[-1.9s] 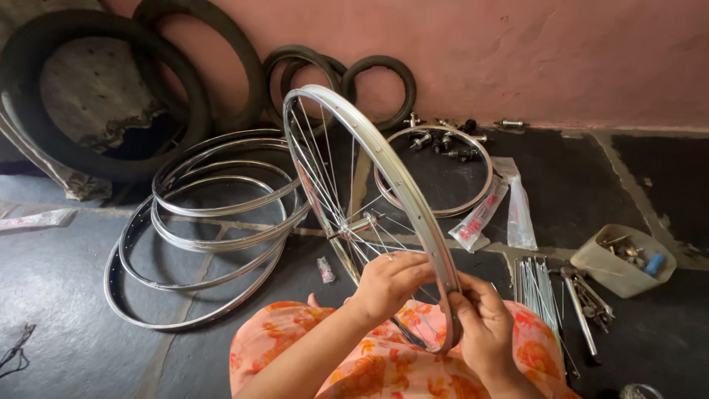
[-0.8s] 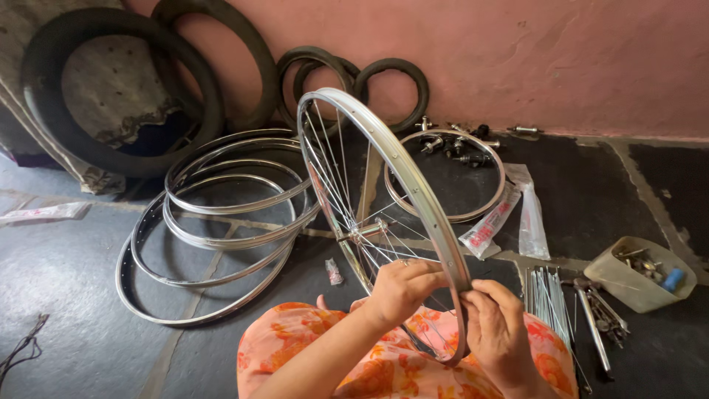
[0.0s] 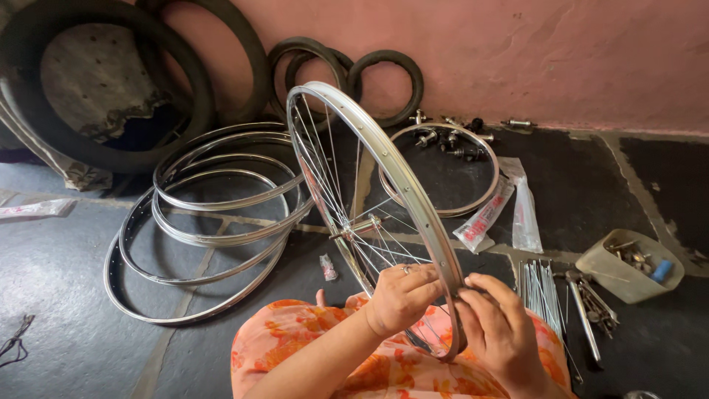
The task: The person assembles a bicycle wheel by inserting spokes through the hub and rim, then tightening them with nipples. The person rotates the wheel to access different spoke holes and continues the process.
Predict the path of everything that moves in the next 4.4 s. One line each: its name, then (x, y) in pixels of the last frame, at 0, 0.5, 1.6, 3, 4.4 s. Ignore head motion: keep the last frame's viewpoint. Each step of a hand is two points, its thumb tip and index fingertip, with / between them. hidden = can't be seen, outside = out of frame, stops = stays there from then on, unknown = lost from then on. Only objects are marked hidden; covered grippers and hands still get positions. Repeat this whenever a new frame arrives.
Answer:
left hand: (437, 290)/(450, 281) (429, 294)/(440, 285) (433, 298)/(445, 287) (435, 298)/(444, 290) (416, 298)/(428, 281)
right hand: (462, 305)/(466, 291) (453, 311)/(452, 294) (459, 307)/(454, 296) (459, 308)/(459, 297) (451, 318)/(452, 283)

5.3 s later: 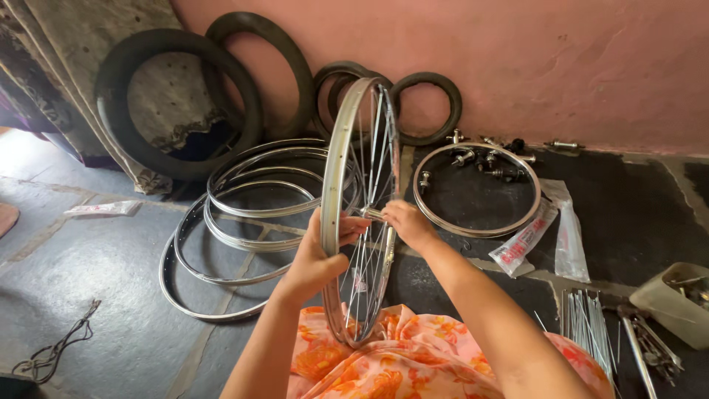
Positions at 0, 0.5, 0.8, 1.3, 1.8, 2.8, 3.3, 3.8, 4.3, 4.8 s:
silver spoked bicycle wheel: (361, 213) (409, 216) (429, 216) (451, 218) (454, 219) (459, 218) (459, 218) (461, 217) (467, 215) (459, 212)
thin metal spoke: hidden hidden (435, 172) (446, 175) (449, 176) (457, 193) (452, 216) (480, 266) (507, 297) hidden
left hand: (340, 260)/(344, 213) (333, 233)/(349, 197) (346, 232)/(371, 198) (375, 234)/(399, 204) (379, 240)/(405, 205) (374, 242)/(398, 208) (373, 244)/(398, 211) (378, 243)/(404, 209) (390, 238)/(413, 204) (384, 231)/(402, 194)
right hand: (383, 214)/(381, 208) (439, 217)/(435, 221) (448, 227)/(444, 228) (459, 226)/(456, 230) (463, 228)/(465, 235) (470, 226)/(467, 227) (461, 232)/(461, 234) (481, 260)/(482, 263) (534, 346)/(531, 346) (606, 379)/(610, 378)

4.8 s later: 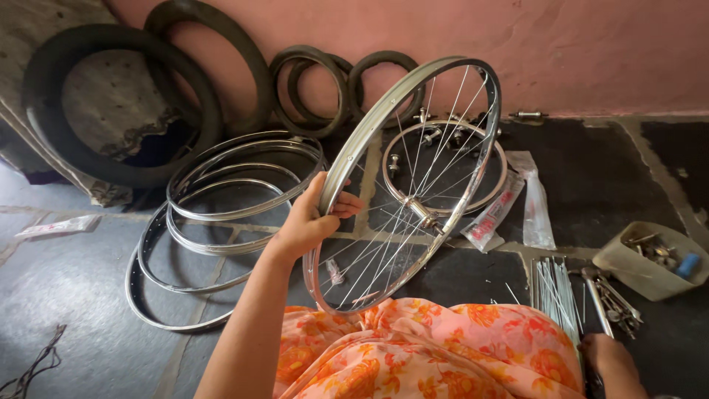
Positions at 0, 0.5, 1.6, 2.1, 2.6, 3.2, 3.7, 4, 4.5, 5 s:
silver spoked bicycle wheel: (404, 193) (409, 189) (420, 210) (405, 214) (390, 216) stops
left hand: (330, 222)/(345, 181) (389, 200)/(393, 160) (408, 230)/(411, 221) (447, 295)/(447, 289) (440, 291)/(437, 297) (443, 298)/(443, 298) (444, 297)/(442, 298) (446, 301)/(441, 304) (444, 300)/(442, 300) (444, 295)/(444, 296)
right hand: (569, 337)/(573, 336) (431, 299)/(427, 289) (483, 290)/(465, 295) (461, 315)/(448, 313) (453, 320)/(463, 310) (455, 312)/(448, 301) (448, 302)/(447, 298) (451, 309)/(455, 301) stops

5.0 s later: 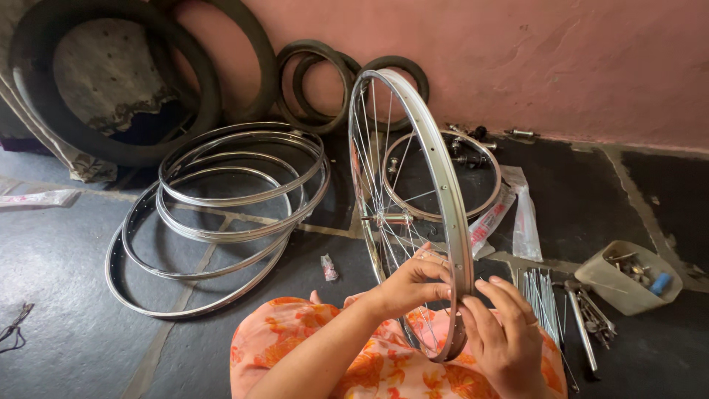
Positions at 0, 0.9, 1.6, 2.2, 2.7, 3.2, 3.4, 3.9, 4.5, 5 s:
silver spoked bicycle wheel: (409, 216) (407, 215) (406, 215) (402, 214) (400, 216) (402, 219) (401, 219) (372, 216) (402, 219) (415, 221)
left hand: (454, 296)/(452, 297) (453, 296)/(453, 296) (453, 297)/(451, 299) (450, 298)/(449, 298) (448, 301)/(447, 301) (442, 302)/(441, 300) (442, 302)/(440, 299) (392, 301)/(402, 281) (403, 296)/(405, 279) (440, 270)/(442, 265)
right hand: (464, 306)/(470, 298) (465, 309)/(471, 299) (465, 310)/(462, 298) (463, 312)/(464, 298) (516, 259)/(512, 250) (486, 275)/(487, 275) (468, 258)/(452, 262) (394, 339)/(396, 317) (415, 337)/(418, 323) (429, 340)/(431, 333)

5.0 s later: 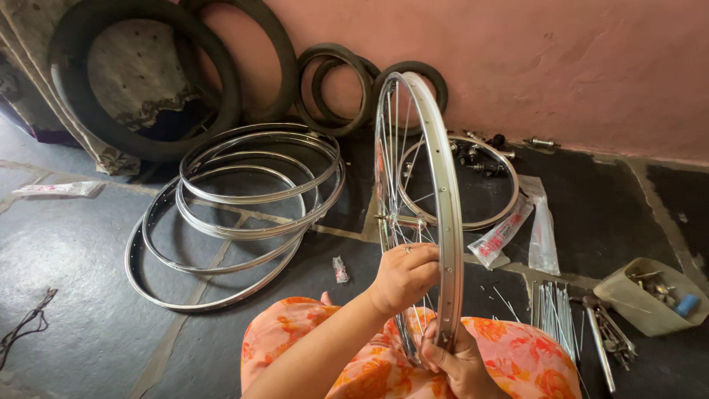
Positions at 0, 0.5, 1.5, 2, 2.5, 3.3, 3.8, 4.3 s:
silver spoked bicycle wheel: (418, 219) (410, 218) (428, 217) (419, 217) (405, 215) (400, 210) (395, 191) (410, 188)
thin metal spoke: hidden hidden (373, 213) (364, 221) (356, 227) (356, 218) (394, 196) (469, 257)
left hand: (441, 272)/(443, 266) (433, 273)/(434, 268) (348, 206)/(357, 204) (359, 228)/(360, 227) (348, 226)/(355, 226) (434, 275)/(393, 204) (337, 207)/(349, 147) (350, 192)/(367, 138)
right hand: (427, 348)/(429, 340) (423, 349)/(426, 339) (442, 346)/(445, 345) (432, 346)/(437, 347) (416, 350)/(422, 347) (396, 353)/(392, 319) (420, 236)/(426, 222) (496, 291)/(487, 276)

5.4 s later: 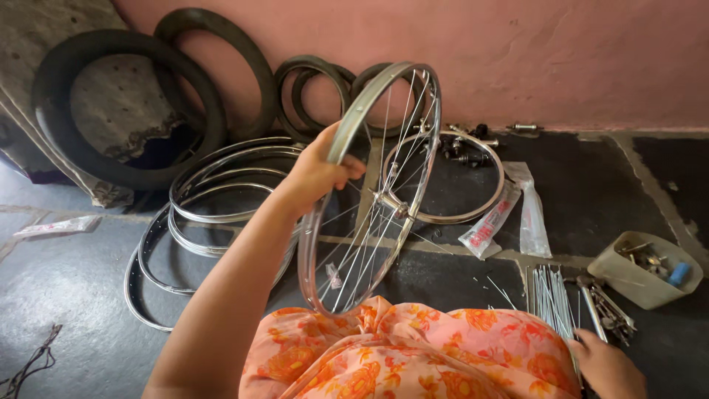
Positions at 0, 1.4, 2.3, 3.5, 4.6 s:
silver spoked bicycle wheel: (371, 192) (360, 206) (349, 200) (356, 200) (347, 200)
left hand: (345, 175)/(345, 122) (439, 310)/(443, 254) (439, 319)/(433, 238) (392, 283)/(409, 267) (413, 300)/(416, 294)
right hand: (572, 340)/(580, 333) (450, 308)/(434, 293) (436, 294)/(440, 287) (439, 317)/(441, 299) (425, 319)/(436, 309)

